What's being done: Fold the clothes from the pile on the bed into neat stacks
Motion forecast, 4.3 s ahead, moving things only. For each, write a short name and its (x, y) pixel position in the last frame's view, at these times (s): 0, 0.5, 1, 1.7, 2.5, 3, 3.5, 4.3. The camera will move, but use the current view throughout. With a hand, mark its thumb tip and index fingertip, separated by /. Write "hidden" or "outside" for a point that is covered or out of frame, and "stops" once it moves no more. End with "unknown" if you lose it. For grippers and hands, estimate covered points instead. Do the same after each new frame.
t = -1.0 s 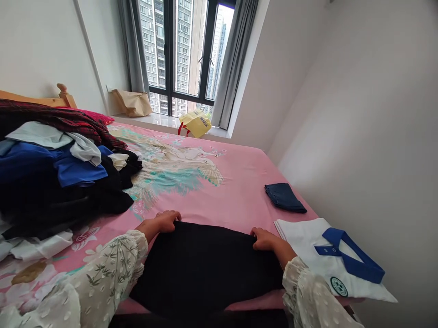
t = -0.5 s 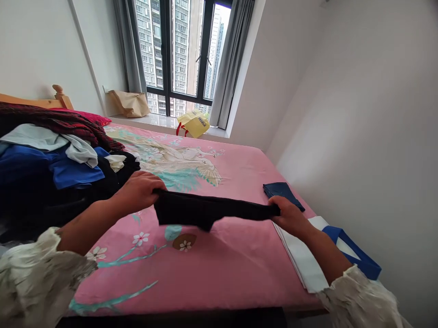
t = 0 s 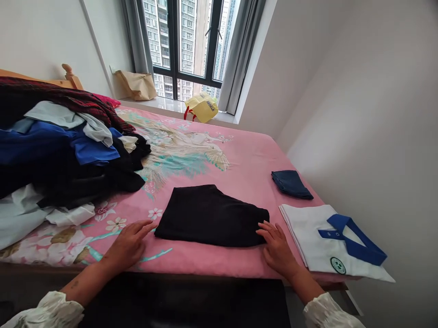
black shorts: (209, 217) (209, 217) (209, 217) (209, 217) (211, 212) (189, 214) stops
left hand: (145, 240)/(160, 228) (167, 239)/(172, 227) (213, 217)/(211, 202) (190, 192)/(184, 183) (235, 205)/(234, 196) unknown
right hand: (268, 247)/(254, 234) (258, 241)/(250, 236) (234, 218)/(236, 208) (253, 214)/(260, 205) (265, 213)/(261, 207) (186, 211)/(195, 195) (181, 209)/(183, 204) (217, 219)/(223, 213)

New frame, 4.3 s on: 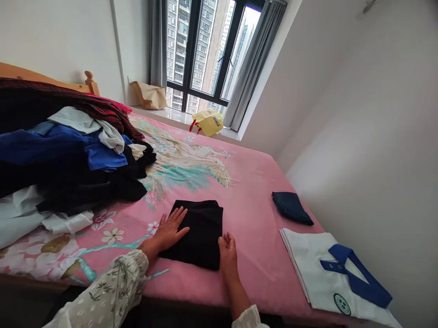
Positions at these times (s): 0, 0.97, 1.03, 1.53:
black shorts: (195, 233) (187, 248) (186, 249) (188, 259)
right hand: (220, 240)/(225, 232) (193, 255)/(195, 241) (202, 262)/(208, 245) (219, 273)/(203, 266)

